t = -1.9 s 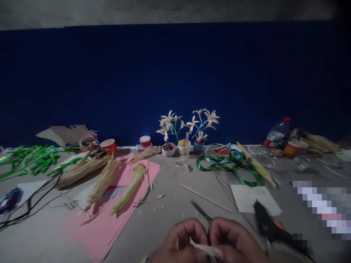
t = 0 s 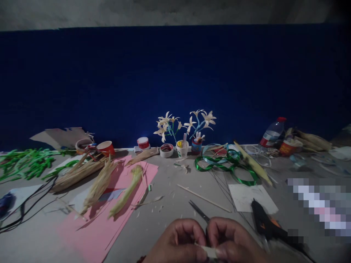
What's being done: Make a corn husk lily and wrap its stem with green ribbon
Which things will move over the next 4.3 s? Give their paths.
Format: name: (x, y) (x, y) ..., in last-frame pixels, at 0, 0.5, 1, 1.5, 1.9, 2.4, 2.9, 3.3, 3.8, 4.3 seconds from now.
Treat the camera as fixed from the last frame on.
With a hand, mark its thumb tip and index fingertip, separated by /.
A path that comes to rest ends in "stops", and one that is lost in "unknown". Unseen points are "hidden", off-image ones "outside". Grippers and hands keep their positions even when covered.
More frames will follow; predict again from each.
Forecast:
small pale corn husk strip: (209, 251) (209, 251) (211, 245) (198, 227) (203, 223) (209, 220) (206, 222) (203, 221) (197, 229) (169, 194)
left hand: (208, 261)/(202, 254) (207, 258)/(202, 251) (201, 251)/(197, 249) (202, 243)/(198, 222) (193, 223)/(200, 234) (191, 225)/(199, 238) (190, 226)/(196, 240) (186, 226)/(195, 232) (188, 228)/(192, 224) (166, 207)/(164, 214)
right hand: (219, 255)/(217, 250) (217, 254)/(217, 249) (226, 242)/(220, 247) (214, 229)/(207, 230) (214, 221)/(206, 224) (222, 219)/(218, 218) (220, 220)/(215, 220) (224, 220)/(221, 213) (207, 238)/(201, 225) (215, 212)/(212, 212)

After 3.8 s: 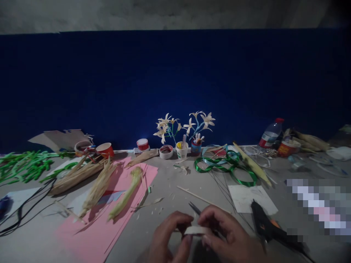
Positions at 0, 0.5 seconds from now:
small pale corn husk strip: (197, 230) (169, 195)
left hand: (188, 229)/(192, 225) (166, 209)/(164, 216)
right hand: (208, 239)/(201, 227) (215, 213)/(212, 213)

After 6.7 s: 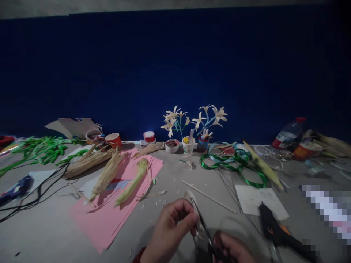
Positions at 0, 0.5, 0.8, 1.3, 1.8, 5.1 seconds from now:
small pale corn husk strip: (194, 205) (193, 202) (191, 214) (195, 212) (198, 210) (200, 206)
black-handled scissors: hidden hidden hidden (204, 197) (217, 197) hidden
left hand: (200, 213)/(195, 222) (198, 213)/(191, 221) (195, 216)/(188, 221) (197, 224)/(195, 223) (184, 192)/(186, 198) (204, 213)/(197, 217)

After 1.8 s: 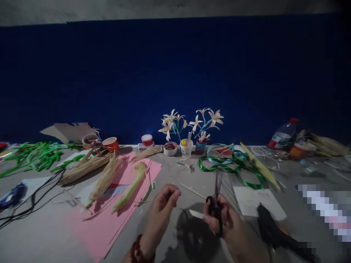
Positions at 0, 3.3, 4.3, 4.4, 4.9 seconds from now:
black-handled scissors: (216, 199) hidden hidden (225, 206) (214, 226)
left hand: (183, 196)/(185, 202) (202, 217)/(196, 221) (204, 220)/(202, 221) (204, 217)/(201, 221) (204, 218)/(196, 221)

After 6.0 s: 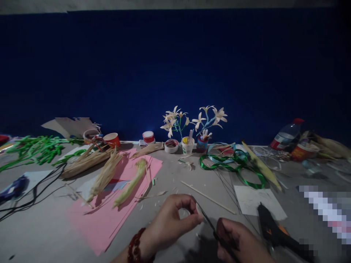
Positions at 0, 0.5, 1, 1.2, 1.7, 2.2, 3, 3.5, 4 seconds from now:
small pale corn husk strip: (199, 211) (200, 212) (194, 204) (196, 206) (197, 207) (198, 206) (176, 184) (161, 175) (149, 184)
black-handled scissors: (213, 229) (214, 228) (213, 225) (214, 225) (214, 226) (214, 229) (216, 217) (208, 224) (210, 227)
left hand: (202, 218)/(195, 220) (202, 218)/(197, 221) (201, 211)/(193, 212) (202, 212)/(193, 212) (203, 212)/(194, 212) (204, 213)/(194, 214) (181, 185)/(177, 187) (165, 177)/(161, 181) (154, 189)/(149, 192)
right hand: (217, 252)/(225, 245) (217, 247)/(228, 244) (215, 244)/(218, 242) (213, 248)/(219, 241) (216, 252)/(226, 245) (219, 252)/(227, 246) (222, 228)/(228, 230) (222, 238)/(223, 238) (219, 233)/(220, 240)

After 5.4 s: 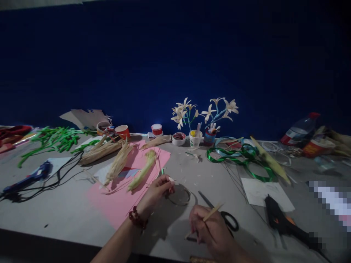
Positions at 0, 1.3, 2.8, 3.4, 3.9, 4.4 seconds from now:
small pale corn husk strip: (171, 180) (164, 176) hidden (155, 233) (180, 233) (180, 214)
thin wooden stick: (205, 219) (209, 202) (159, 218) (195, 191) (226, 206) (231, 207)
left hand: (176, 181)/(171, 185) (168, 178)/(164, 182) (137, 254)/(147, 259) (138, 250)/(148, 259) (165, 250)/(173, 260) (173, 253)/outside
right hand: (193, 214)/(195, 234) (209, 185)/(207, 201) (145, 219)/(150, 231) (184, 190)/(184, 207) (215, 199)/(212, 214) (219, 199)/(216, 215)

